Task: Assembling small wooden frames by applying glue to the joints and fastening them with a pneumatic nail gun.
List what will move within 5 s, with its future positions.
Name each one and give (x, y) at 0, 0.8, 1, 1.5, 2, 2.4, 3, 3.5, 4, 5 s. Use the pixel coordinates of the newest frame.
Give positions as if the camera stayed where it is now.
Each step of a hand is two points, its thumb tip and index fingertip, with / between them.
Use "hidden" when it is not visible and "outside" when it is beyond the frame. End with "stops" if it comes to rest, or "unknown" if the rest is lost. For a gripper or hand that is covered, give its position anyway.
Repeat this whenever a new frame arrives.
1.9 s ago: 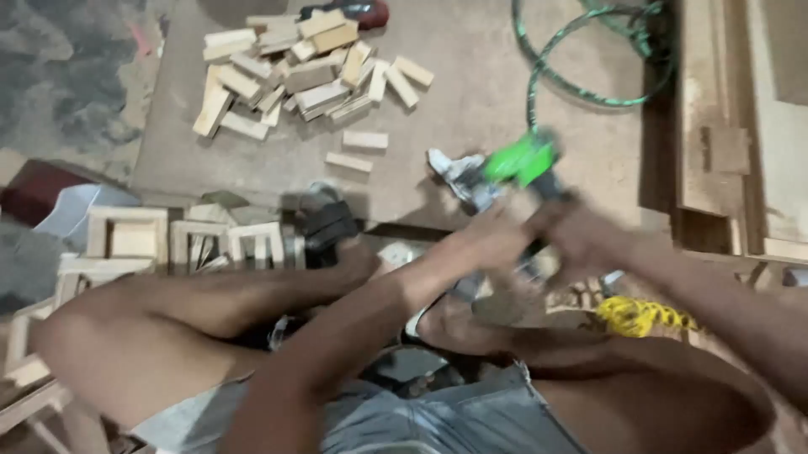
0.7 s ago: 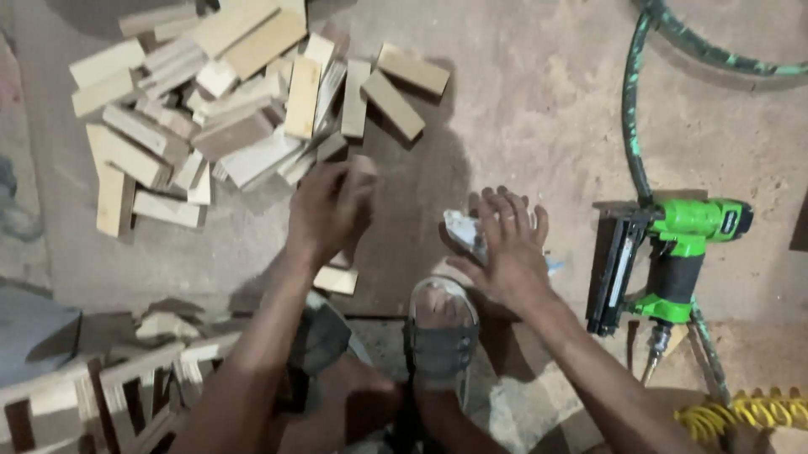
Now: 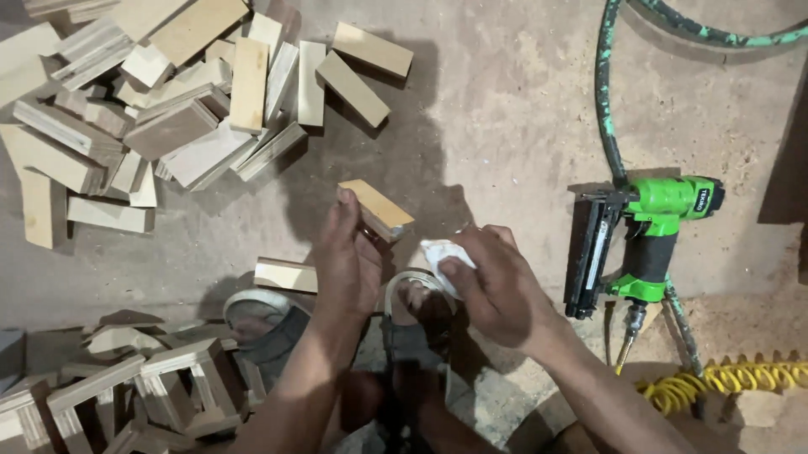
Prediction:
white plastic glue bag: (448, 259) (507, 301) stops
small plywood block: (375, 208) (414, 249) (411, 264) (449, 229) (446, 232) (432, 227) stops
small plywood block: (287, 275) (287, 275) (287, 275) (309, 253) (385, 225) (411, 222) (424, 217) (421, 228) (413, 229) (422, 230)
left hand: (345, 192)/(366, 190) (409, 213)/(430, 235) (384, 227)/(376, 229) (332, 241)/(292, 206) (384, 244)/(377, 204) (423, 254)/(407, 191) (416, 237)/(427, 201) (415, 246)/(420, 211) (407, 249)/(414, 216) (414, 247)/(414, 222)
right hand: (446, 267)/(443, 262) (428, 284)/(427, 208) (411, 278)/(398, 236) (439, 247)/(443, 212) (434, 257)/(438, 221) (431, 234)/(427, 200) stops

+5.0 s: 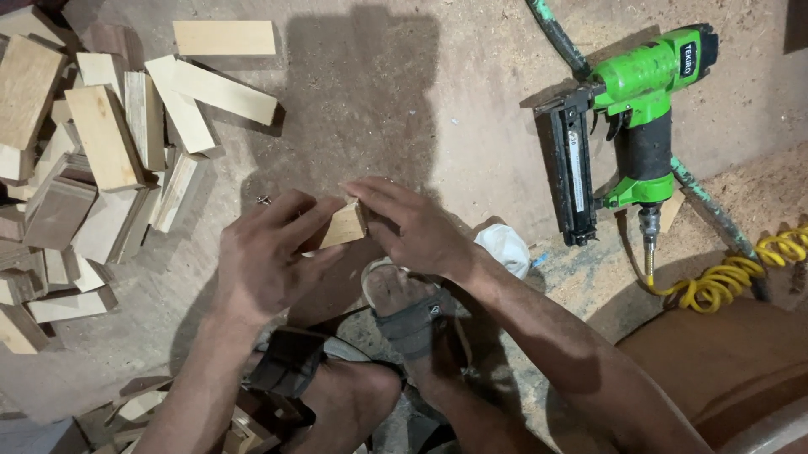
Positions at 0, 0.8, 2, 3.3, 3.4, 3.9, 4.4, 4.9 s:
green pneumatic nail gun: (633, 117) (634, 118) (463, 236) (452, 218) (463, 193) (520, 106) (516, 119) (517, 131)
white plastic glue bag: (504, 248) (504, 248) (504, 248) (504, 248) (504, 248) (504, 248) (504, 248) (464, 253)
small plywood block: (360, 208) (356, 199) (376, 213) (360, 219) (367, 208) (301, 203) (303, 186) (303, 186)
small plywood block: (341, 227) (351, 229) (364, 235) (346, 238) (354, 230) (252, 219) (254, 204) (253, 218)
left hand: (345, 245)/(337, 218) (356, 249)/(348, 210) (355, 248)/(351, 236) (326, 237)/(315, 267) (348, 243)/(326, 250) (257, 219)/(270, 198) (270, 202)/(230, 178) (195, 215)/(164, 200)
right hand: (365, 225)/(342, 188) (623, 153)/(645, 135) (518, 292)/(543, 301) (506, 290)/(517, 281) (513, 283)/(519, 266) (532, 157)/(559, 65) (485, 190)/(538, 97) (441, 299)/(453, 243)

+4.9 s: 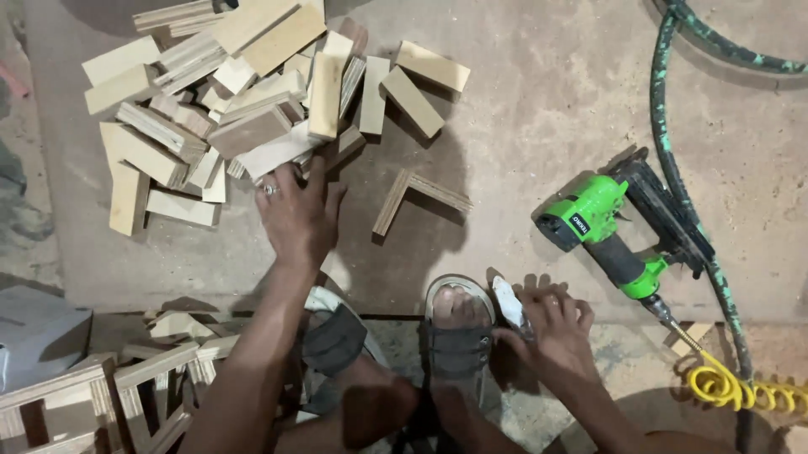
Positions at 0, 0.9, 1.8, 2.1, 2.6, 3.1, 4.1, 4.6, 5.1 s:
white plastic glue bag: (511, 306) (548, 315) (531, 338) (553, 292) (571, 296) stops
small plywood block: (439, 193) (439, 193) (439, 193) (439, 193) (439, 193) (411, 220) hidden hidden hidden
small plywood block: (393, 203) (393, 203) (393, 203) (393, 203) (393, 203) (413, 214) (459, 240) (460, 240) (457, 233)
small plywood block: (338, 151) (479, 273) (480, 313) (461, 280) (495, 275) (511, 256) (465, 242) (471, 238) (473, 230)
left hand: (342, 181)/(319, 160) (463, 286)/(480, 262) (468, 317)/(472, 306) (463, 299)/(456, 269) (486, 275)/(480, 259) (389, 228)/(418, 205) (469, 264)/(469, 222) (464, 261)/(466, 224) (468, 235)/(464, 210)
right hand: (498, 335)/(520, 292) (526, 328)/(537, 293) (511, 350)/(524, 314) (557, 293)/(564, 282) (484, 289)/(489, 252) (526, 260)/(511, 233) (464, 245)/(463, 216) (472, 243)/(473, 211) (473, 239)/(471, 208)

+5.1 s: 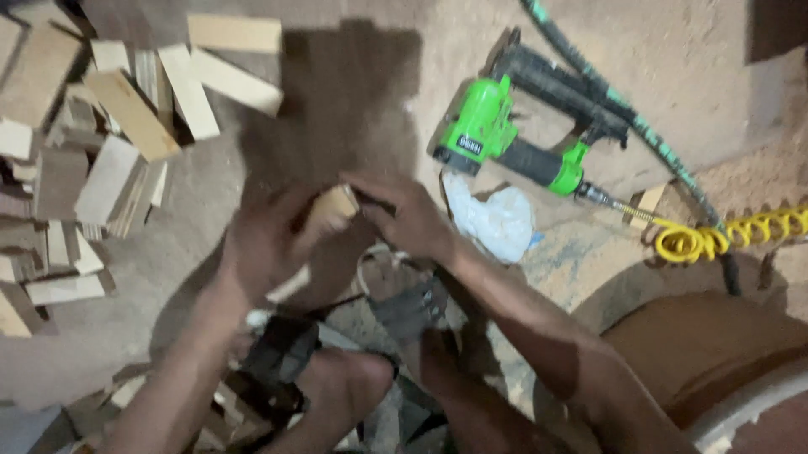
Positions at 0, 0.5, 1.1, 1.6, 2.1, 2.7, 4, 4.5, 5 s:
green pneumatic nail gun: (520, 130) (520, 130) (520, 130) (520, 130) (520, 130) (520, 130) (486, 228) (417, 232) (416, 227)
small plywood block: (332, 209) (328, 202) (345, 217) (348, 219) (348, 220) (345, 218) (356, 219) stops
left hand: (336, 211)/(328, 183) (357, 249)/(330, 179) (356, 238)/(347, 190) (354, 237)/(347, 198) (350, 236)/(342, 198) (357, 240)/(335, 198) (371, 237)/(347, 212) (367, 235)/(349, 215) (362, 231)/(352, 204)
right hand: (363, 205)/(342, 175) (358, 204)/(333, 172) (366, 206)/(342, 180) (365, 207)/(344, 182) (369, 208)/(344, 182) (367, 209)/(345, 180) (515, 296)/(494, 255) (459, 289)/(452, 273) (486, 283)/(487, 272)

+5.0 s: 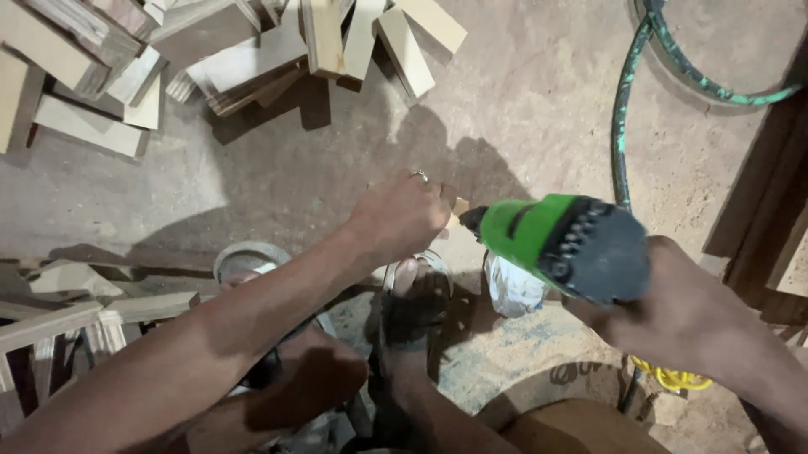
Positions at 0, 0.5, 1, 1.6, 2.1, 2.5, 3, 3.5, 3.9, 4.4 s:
green pneumatic nail gun: (562, 243) (580, 220) (610, 194) (593, 211) (594, 221) stops
white plastic glue bag: (513, 288) (513, 288) (513, 288) (513, 288) (502, 254) (496, 276) (510, 275) (506, 308) (503, 276) (547, 264)
small plywood block: hidden hidden hidden (381, 133) (421, 130) (476, 229) (486, 231) (505, 205) (486, 200) (511, 222)
small plywood block: (458, 211) (453, 211) (410, 153) (340, 174) hidden hidden hidden hidden hidden hidden
small plywood block: hidden hidden (443, 166) (382, 195) (413, 189) (445, 283) (454, 285) (480, 264) (466, 262) (459, 258)
left hand: (443, 227)/(443, 200) (445, 237)/(439, 198) (433, 179)/(429, 148) (374, 148)/(336, 135) (414, 222)/(417, 110) (430, 300)/(474, 216) (436, 303)/(491, 217) (489, 289)/(493, 189) (464, 300)/(489, 185) (475, 287)/(518, 205)
right hand: (592, 313)/(586, 305) (576, 287)/(558, 242) (615, 231)/(652, 184) (569, 249)/(626, 204) (486, 276)/(525, 237) (490, 279)/(496, 262) (509, 279)/(517, 275) (500, 311)/(512, 293) (505, 292)/(517, 269) (495, 248)/(496, 254)

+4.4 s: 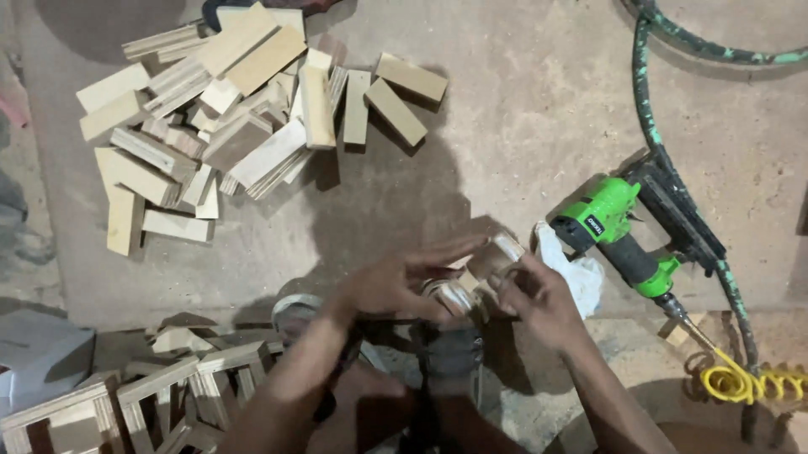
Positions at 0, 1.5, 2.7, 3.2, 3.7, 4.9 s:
green pneumatic nail gun: (621, 227) (621, 227) (621, 227) (621, 227) (624, 226) (583, 284)
small plywood block: (396, 111) (452, 258) (435, 256) (433, 255) (453, 259) (472, 264)
left hand: (456, 325)/(486, 244) (464, 278)/(474, 240) (459, 277)/(470, 246) (457, 279)/(464, 249) (476, 285)/(470, 256) (454, 273)/(455, 267)
right hand: (495, 279)/(496, 284) (455, 262)/(456, 229) (457, 262)/(457, 234) (458, 262)/(459, 234) (596, 251)/(638, 217) (575, 359)/(558, 315)

